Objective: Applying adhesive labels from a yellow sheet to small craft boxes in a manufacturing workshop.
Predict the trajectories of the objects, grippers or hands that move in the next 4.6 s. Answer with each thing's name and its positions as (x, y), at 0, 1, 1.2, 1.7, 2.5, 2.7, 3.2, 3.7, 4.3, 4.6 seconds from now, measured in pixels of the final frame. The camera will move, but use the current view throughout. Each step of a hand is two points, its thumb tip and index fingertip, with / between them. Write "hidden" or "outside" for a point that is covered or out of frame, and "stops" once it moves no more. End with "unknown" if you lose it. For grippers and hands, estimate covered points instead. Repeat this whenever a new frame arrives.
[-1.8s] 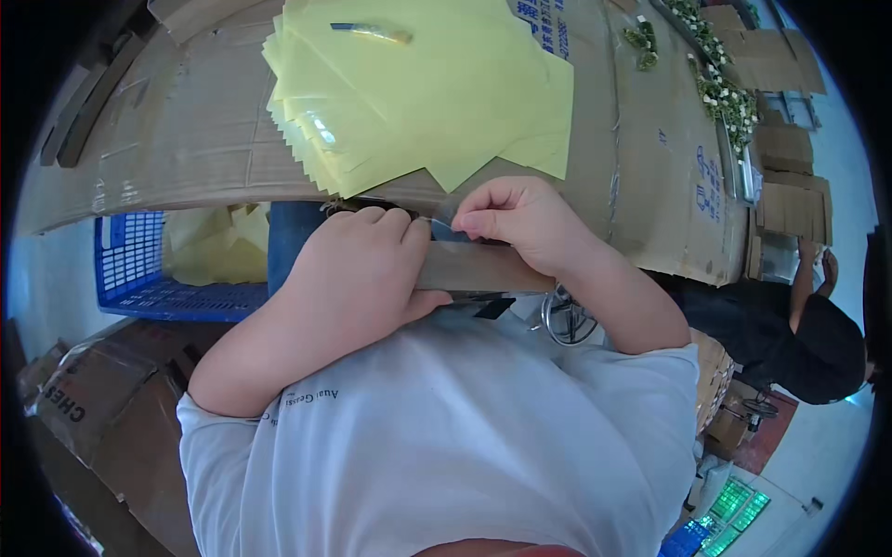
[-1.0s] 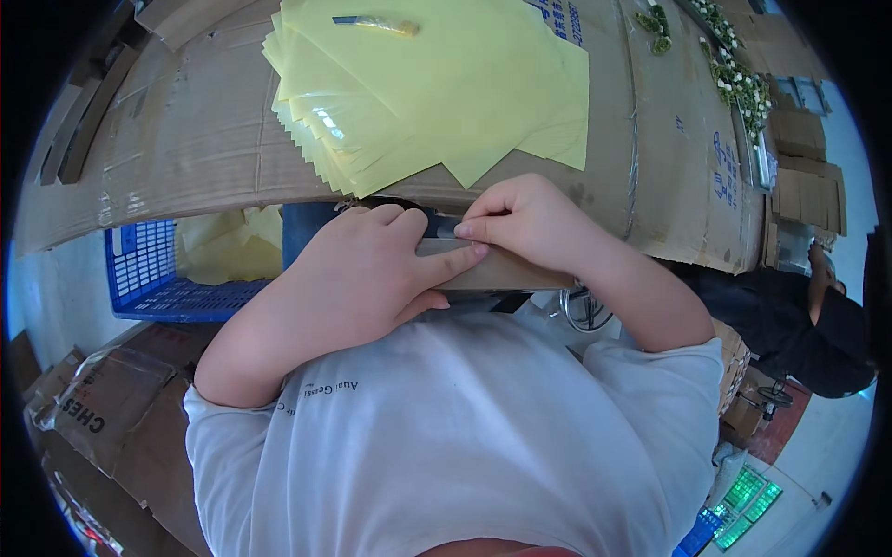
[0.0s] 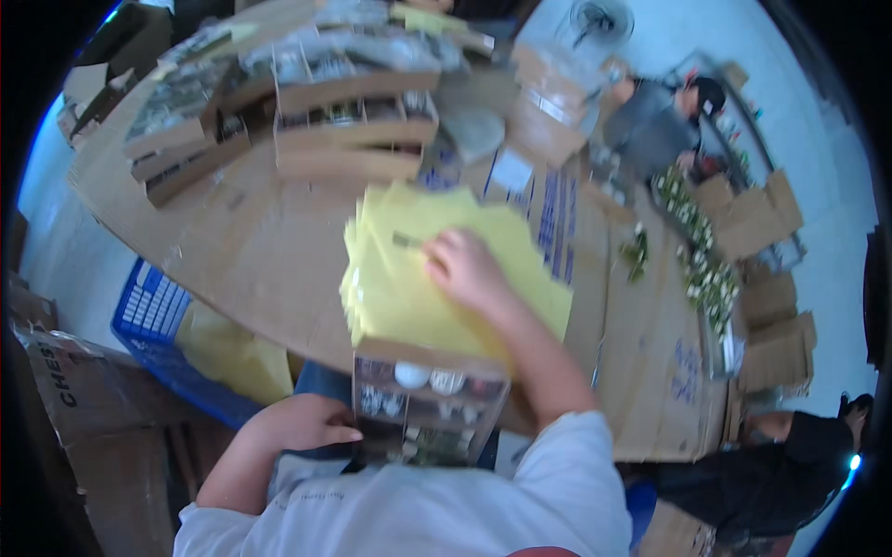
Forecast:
cardboard craft box with clear lid: (425, 404) (412, 396) (412, 396) (431, 408) (467, 438) (466, 447) (458, 448) (459, 440) (467, 435) (464, 435)
small blade with yellow taped handle: (421, 248) (436, 246) (441, 248) (455, 256) stops
clear adhesive label: hidden hidden hidden hidden (477, 403) (464, 396) (451, 397) (471, 375) (458, 380) (450, 392)
left hand: (363, 430)/(355, 419) (392, 210)/(378, 172) (434, 250)/(429, 217) (427, 377)/(416, 353) (458, 446)/(422, 417) (452, 451)/(444, 398) (451, 428)/(456, 342) (451, 377)/(436, 360) (436, 445)/(421, 408) (432, 440)/(428, 392)
right hand: (441, 263)/(441, 246) (439, 257)/(440, 227) (442, 259)/(454, 229) (464, 341)/(454, 315) (491, 411)/(496, 386) (471, 392)/(470, 388) (463, 405)/(461, 392) (485, 382)/(483, 372) (468, 373)/(464, 369) (459, 378)/(454, 378)

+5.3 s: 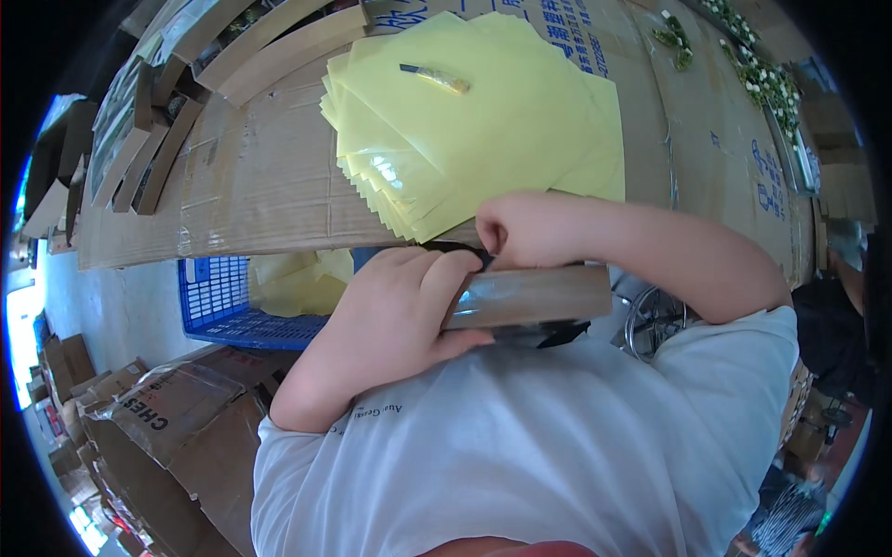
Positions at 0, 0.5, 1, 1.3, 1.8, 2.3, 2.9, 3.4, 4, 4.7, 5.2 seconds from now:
cardboard craft box with clear lid: (513, 302) (463, 276) (461, 269) (461, 269) (461, 269) (461, 269) (498, 295) (506, 305) (484, 307) (532, 247) (532, 247)
small blade with yellow taped handle: (435, 78) (432, 69) (466, 64) (465, 57) (473, 70) (473, 70) (473, 70) (473, 70) (473, 70) (461, 66) (491, 49)
clear adhesive label: hidden hidden hidden hidden outside (472, 165) (486, 244) hidden hidden hidden hidden
left hand: (484, 334)/(472, 272) (397, 312)/(389, 288) (417, 70)/(419, 60) (427, 84)/(433, 61) (408, 47)/(382, 3) (376, 125)/(364, 75) (473, 309)/(450, 275) (479, 316)/(493, 246) (463, 333)/(446, 276) (372, 181)/(366, 143) (462, 80)/(463, 53)
right hand: (485, 279)/(499, 261) (444, 79)/(440, 67) (477, 75)/(463, 61) (476, 68)/(465, 55) (448, 77)/(465, 8) (505, 201)/(483, 154) (526, 285)/(504, 226) (489, 253)/(487, 258) (496, 318)/(479, 273) (481, 75)/(464, 63) (506, 55)/(493, 39)

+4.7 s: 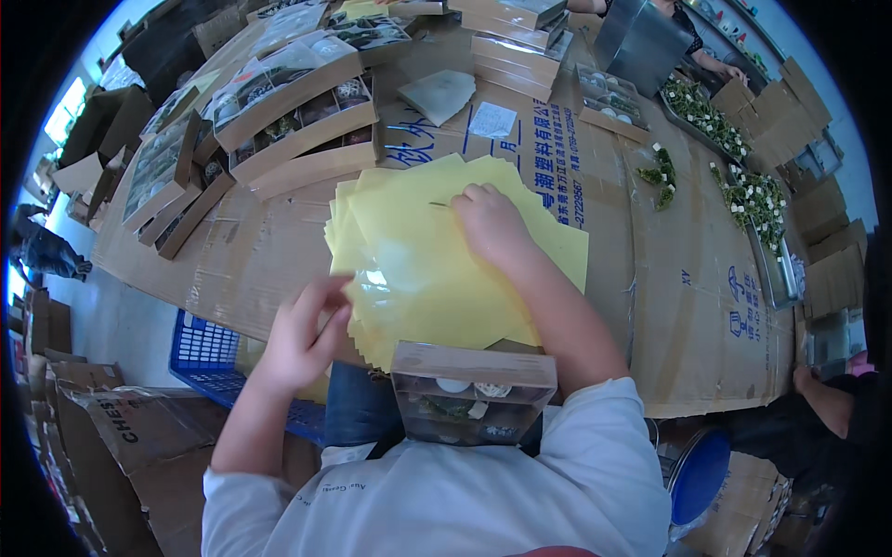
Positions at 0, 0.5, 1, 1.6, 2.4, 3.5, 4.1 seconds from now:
cardboard craft box with clear lid: (471, 393) (471, 393) (471, 393) (471, 393) (482, 416) (466, 446) (140, 170)
small blade with yellow taped handle: (454, 207) (485, 191) (480, 196) (502, 196) (486, 195) stops
clear adhesive label: hidden hidden (474, 98) (475, 216) (471, 378) hidden hidden
left hand: (353, 313)/(354, 279) (451, 224)/(457, 197) (475, 140)/(456, 102) (425, 196)/(438, 182) (460, 411)/(467, 358) (436, 443)/(449, 389) (99, 246)/(111, 232)
right hand: (468, 221)/(455, 208) (494, 202)/(486, 184) (492, 205)/(489, 186) (491, 197)/(500, 184) (488, 355)/(482, 357) (516, 392)/(516, 388) (709, 308)/(728, 303)

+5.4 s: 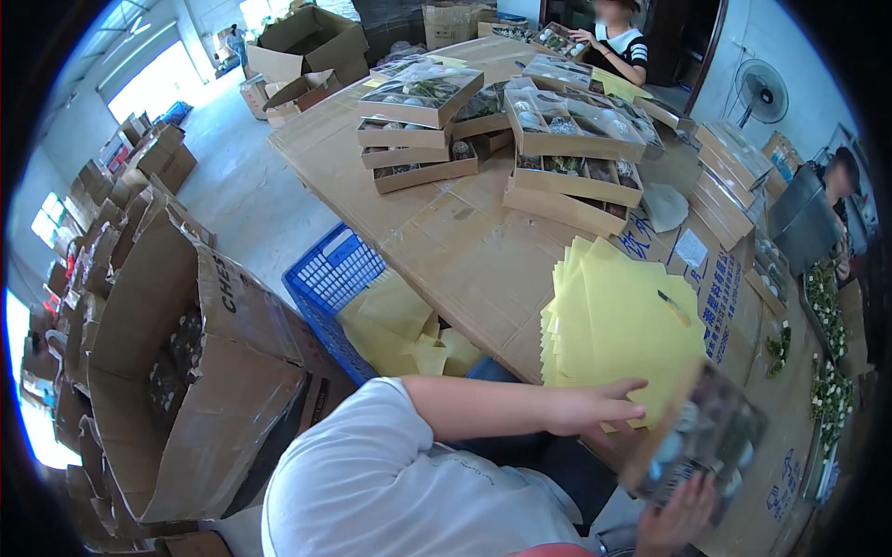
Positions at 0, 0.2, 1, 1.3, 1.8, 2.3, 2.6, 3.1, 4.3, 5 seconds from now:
cardboard craft box with clear lid: (701, 443) (663, 406) (580, 449) (586, 447) (586, 447) (586, 447) (586, 447) (586, 447) (587, 487) (587, 494)
small blade with yellow taped handle: (675, 306) (675, 306) (675, 306) (672, 306) (671, 307) (640, 357) (638, 356) (654, 363) stops
clear adhesive label: hidden hidden hidden hidden hidden hidden (617, 356) (609, 359) (595, 465) (583, 462)
left hand: (638, 407)/(645, 388) (623, 401)/(637, 369) (560, 390)/(567, 383) (605, 350)/(620, 331) (596, 374)/(627, 336) (597, 368)/(613, 347) (598, 367)/(616, 348) (590, 337)/(596, 341) (555, 480)/(571, 444) (549, 481)/(592, 470)
right hand: (658, 494)/(687, 474) (603, 481)/(632, 454) (635, 414)/(641, 395) (660, 334)/(669, 317) (670, 316)/(670, 308) (647, 353)/(641, 349) (645, 354)/(639, 350) (617, 366)/(635, 335) (605, 454)/(603, 454) (588, 453)/(581, 455)

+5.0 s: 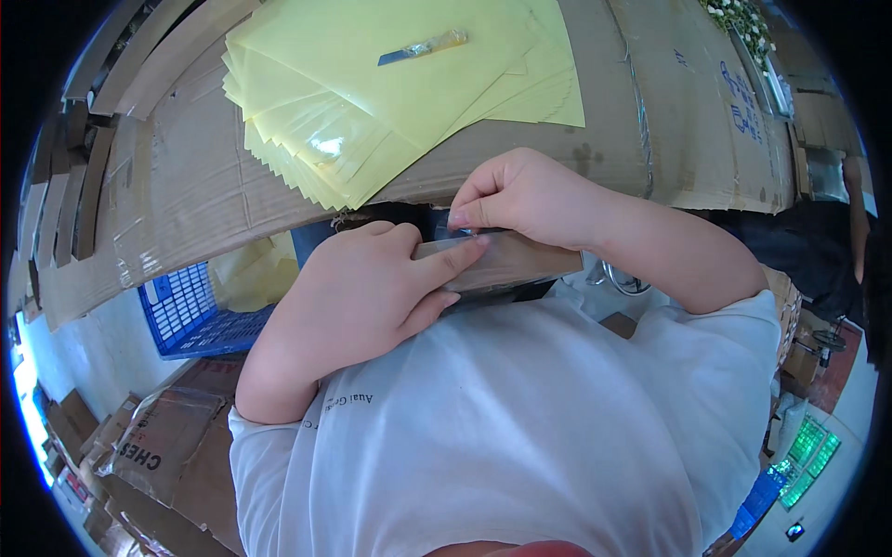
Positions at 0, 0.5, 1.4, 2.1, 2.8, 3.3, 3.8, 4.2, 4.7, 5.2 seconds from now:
cardboard craft box with clear lid: (502, 267) (443, 265) (451, 201) (451, 201) (468, 220) (467, 235) (454, 253) (437, 286) (477, 216) (477, 216)
small blade with yellow taped handle: (424, 49) (424, 49) (456, 40) (466, 38) (466, 38) (466, 38) (466, 38) (466, 38) (477, 49) (482, 48)
clear adhesive label: hidden hidden hidden hidden (449, 143) (424, 175) hidden hidden hidden hidden
left hand: (437, 299)/(477, 236) (372, 318)/(360, 243) (406, 77)/(414, 41) (298, 26)/(345, 44) (438, 217)/(404, 181) (427, 256)/(416, 148) (407, 314)/(386, 220) (396, 326)/(368, 244) (325, 226)/(320, 227) (420, 75)/(433, 57)
right hand: (453, 219)/(451, 224) (422, 132)/(420, 116) (449, 47)/(449, 44) (425, 44)/(429, 23) (501, 223)/(465, 118) (435, 163)/(437, 170) (459, 197)/(466, 192) (503, 306)/(476, 246) (483, 65)/(491, 49) (503, 62)/(480, 44)

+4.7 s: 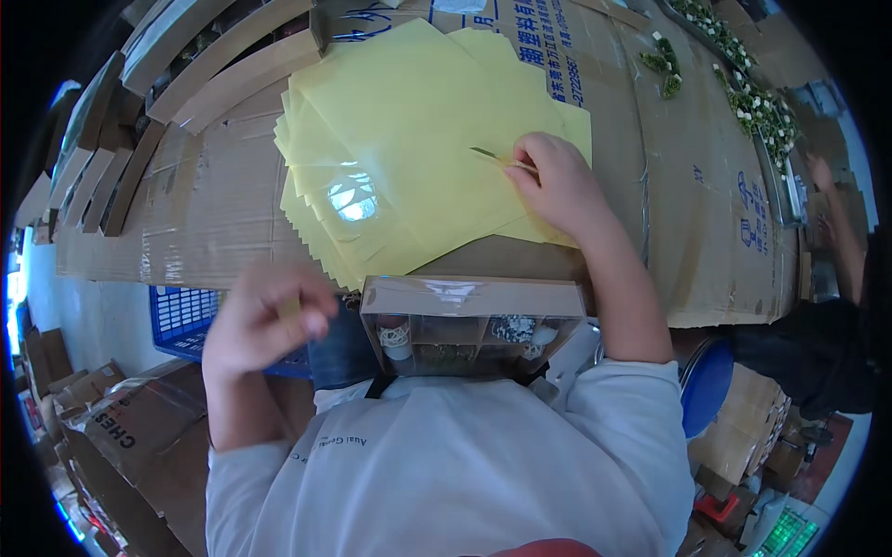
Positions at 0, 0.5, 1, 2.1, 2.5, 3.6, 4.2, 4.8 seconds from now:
cardboard craft box with clear lid: (474, 324) (474, 324) (474, 324) (482, 350) (494, 367) (477, 310) stops
small blade with yellow taped handle: (507, 162) (512, 161) (514, 165) (521, 185) (521, 185) (522, 172) (533, 153) (547, 150)
clear adhesive label: hidden hidden hidden (461, 288) (462, 320) hidden hidden hidden
left hand: (341, 311)/(336, 306) (452, 175)/(466, 161) (448, 155)/(450, 109) (458, 358)/(437, 329) (458, 377)/(462, 296) (402, 361)/(393, 324) (487, 154)/(501, 140) (521, 149)/(500, 83)
right hand: (510, 174)/(520, 160) (528, 177)/(512, 154) (525, 180)/(512, 155) (506, 349)/(492, 286) (470, 315)/(466, 320) (528, 182)/(529, 154) (537, 167)/(531, 146) (537, 145)/(556, 100)

